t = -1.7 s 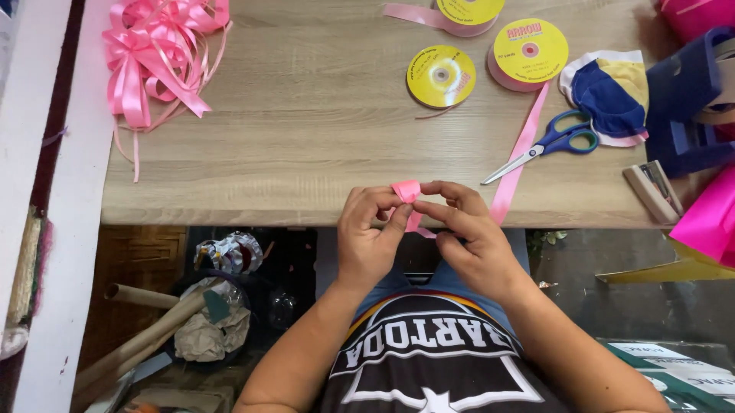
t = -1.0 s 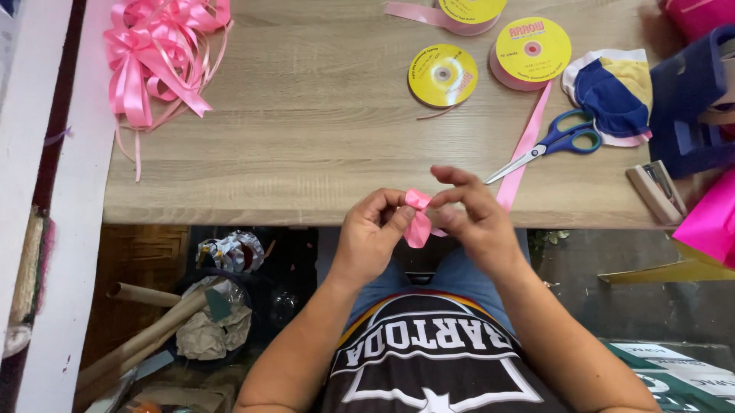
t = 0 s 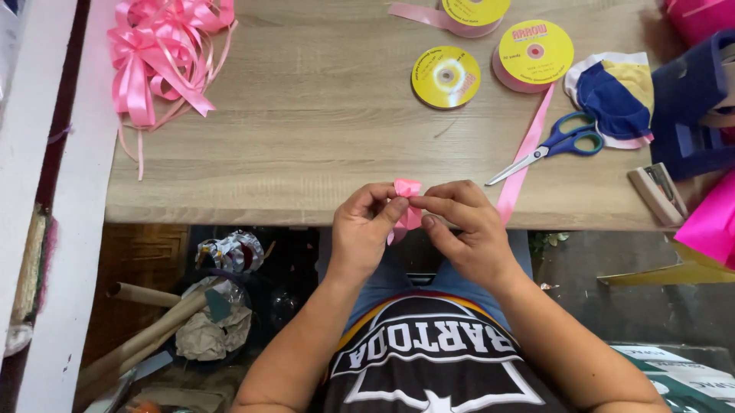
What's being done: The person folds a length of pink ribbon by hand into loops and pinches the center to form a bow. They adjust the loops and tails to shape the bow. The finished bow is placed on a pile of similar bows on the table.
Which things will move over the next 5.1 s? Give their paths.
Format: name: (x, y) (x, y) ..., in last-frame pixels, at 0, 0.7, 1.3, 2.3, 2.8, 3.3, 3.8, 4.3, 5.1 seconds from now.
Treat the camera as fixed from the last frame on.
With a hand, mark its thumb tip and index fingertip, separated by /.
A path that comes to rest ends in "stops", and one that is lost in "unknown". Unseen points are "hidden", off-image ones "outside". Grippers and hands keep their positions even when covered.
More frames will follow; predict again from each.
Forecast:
pink satin ribbon: (408, 203) (406, 201) (422, 224) (405, 195) (400, 193) (401, 193) (401, 193) (404, 194) (415, 203)
left hand: (409, 201)/(406, 198) (410, 207)/(404, 206) (425, 220)/(426, 220) (396, 193)/(397, 198) (391, 194)/(390, 198) (391, 195)/(390, 196) (395, 196)/(390, 193) (400, 194)/(395, 194) (413, 206)/(410, 206)
right hand: (422, 219)/(413, 201) (432, 227)/(414, 211) (437, 207)/(411, 184) (413, 181)/(425, 184) (405, 198)/(414, 188) (402, 199)/(407, 194) (403, 201)/(403, 194) (412, 199)/(415, 193) (414, 205)/(426, 198)

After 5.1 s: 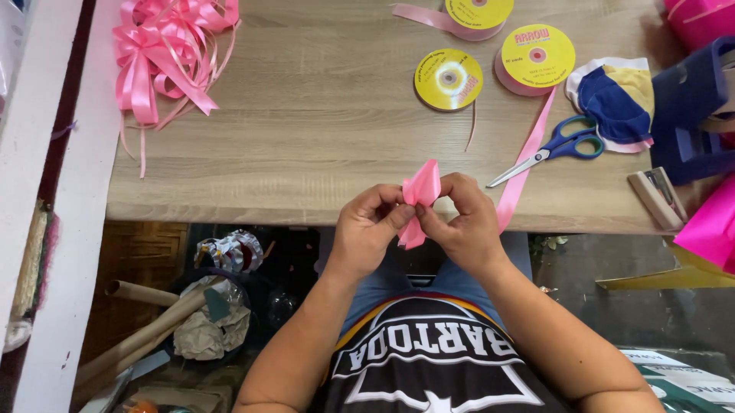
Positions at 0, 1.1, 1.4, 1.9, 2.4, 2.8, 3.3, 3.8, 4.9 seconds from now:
left hand: (416, 206)/(413, 206) (416, 206)/(416, 209) (410, 200)/(414, 203) (417, 200)/(417, 202) (415, 199)/(415, 203) (414, 202)/(413, 204) (401, 193)/(408, 199) (405, 204)/(403, 205) (421, 220)/(417, 220)
right hand: (416, 205)/(429, 198) (420, 209)/(433, 202) (417, 205)/(429, 203) (425, 202)/(435, 202) (419, 199)/(428, 198) (416, 200)/(430, 201) (424, 224)/(408, 205) (440, 225)/(413, 211) (469, 181)/(436, 159)

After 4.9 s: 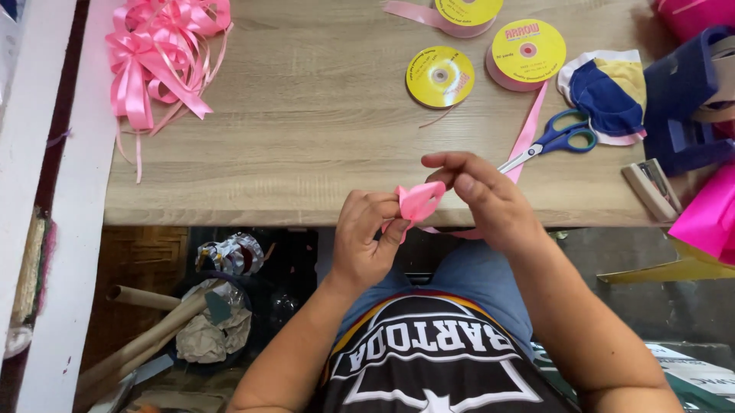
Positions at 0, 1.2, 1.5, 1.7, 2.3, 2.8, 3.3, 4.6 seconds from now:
pink satin ribbon: (417, 205) (407, 204) (401, 198) (399, 200) (370, 180) (381, 205) (409, 205) (396, 192)
left hand: (412, 219)/(408, 219) (400, 199)/(406, 204) (397, 193)/(403, 193) (397, 194)/(400, 196) (367, 170)/(369, 168) (379, 195)/(385, 192) (398, 197)/(405, 195) (385, 180)/(386, 184)
right hand: (459, 179)/(427, 158) (418, 191)/(410, 135) (425, 200)/(416, 178) (415, 222)/(411, 219) (413, 223)/(410, 218) (445, 230)/(434, 228) (423, 192)/(442, 208) (429, 210)/(421, 191)

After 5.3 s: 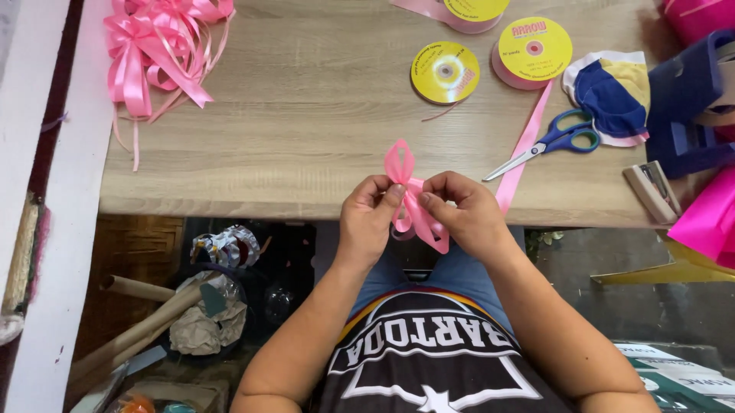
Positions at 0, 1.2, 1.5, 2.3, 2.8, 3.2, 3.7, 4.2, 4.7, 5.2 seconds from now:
left hand: (400, 186)/(399, 191) (411, 190)/(406, 190) (414, 192)/(411, 195) (415, 195)/(418, 197) (419, 197)/(417, 202) (416, 195)/(416, 204) (420, 199)/(417, 206) (400, 190)/(402, 195) (406, 197)/(406, 196) (413, 205)/(409, 201)
right hand: (419, 200)/(419, 194) (418, 197)/(422, 192) (425, 193)/(429, 186) (425, 202)/(430, 200) (426, 201)/(432, 198) (423, 193)/(431, 195) (421, 196)/(431, 201) (423, 221)/(412, 199) (439, 220)/(412, 200) (439, 228)/(417, 206)

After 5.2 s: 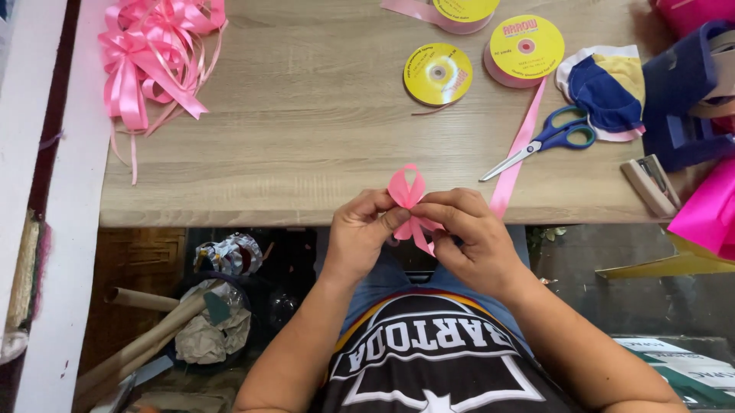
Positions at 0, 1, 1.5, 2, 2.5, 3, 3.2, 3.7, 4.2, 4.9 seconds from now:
pink satin ribbon: (410, 209) (405, 203) (399, 215) (394, 211) (403, 228) (398, 204) (412, 200) (416, 200) (413, 197) (410, 197)
left hand: (409, 209)/(405, 205) (400, 194)/(401, 192) (397, 205)/(399, 207) (387, 204)/(391, 203) (402, 222)/(406, 225) (384, 199)/(395, 192) (406, 199)/(409, 195) (405, 199)/(408, 200) (399, 195)/(402, 197) (398, 200)/(395, 198)
right hand: (436, 231)/(412, 210) (467, 214)/(461, 186) (456, 216)/(435, 194) (411, 240)/(416, 227) (519, 172)/(512, 190) (441, 167)/(456, 172) (436, 150)/(448, 168) (458, 154)/(455, 168) (453, 168)/(433, 168) (408, 205)/(415, 192)

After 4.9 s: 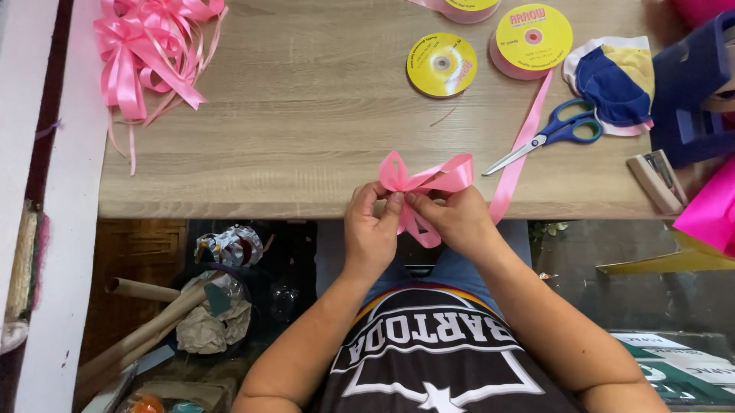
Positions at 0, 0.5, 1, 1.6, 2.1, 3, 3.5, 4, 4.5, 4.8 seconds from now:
left hand: (398, 194)/(395, 192) (397, 192)/(393, 196) (398, 193)/(391, 197) (403, 200)/(399, 199) (406, 205)/(400, 200) (407, 204)/(408, 201) (411, 204)/(414, 198) (408, 205)/(412, 201) (412, 203)/(410, 201) (413, 203)/(410, 206)
right hand: (408, 199)/(415, 185) (411, 187)/(411, 191) (408, 200)/(419, 201) (412, 202)/(420, 205) (416, 208)/(426, 206) (417, 211)/(424, 205) (416, 210)/(426, 205) (422, 213)/(424, 210) (418, 204)/(423, 198) (423, 199)/(429, 193)

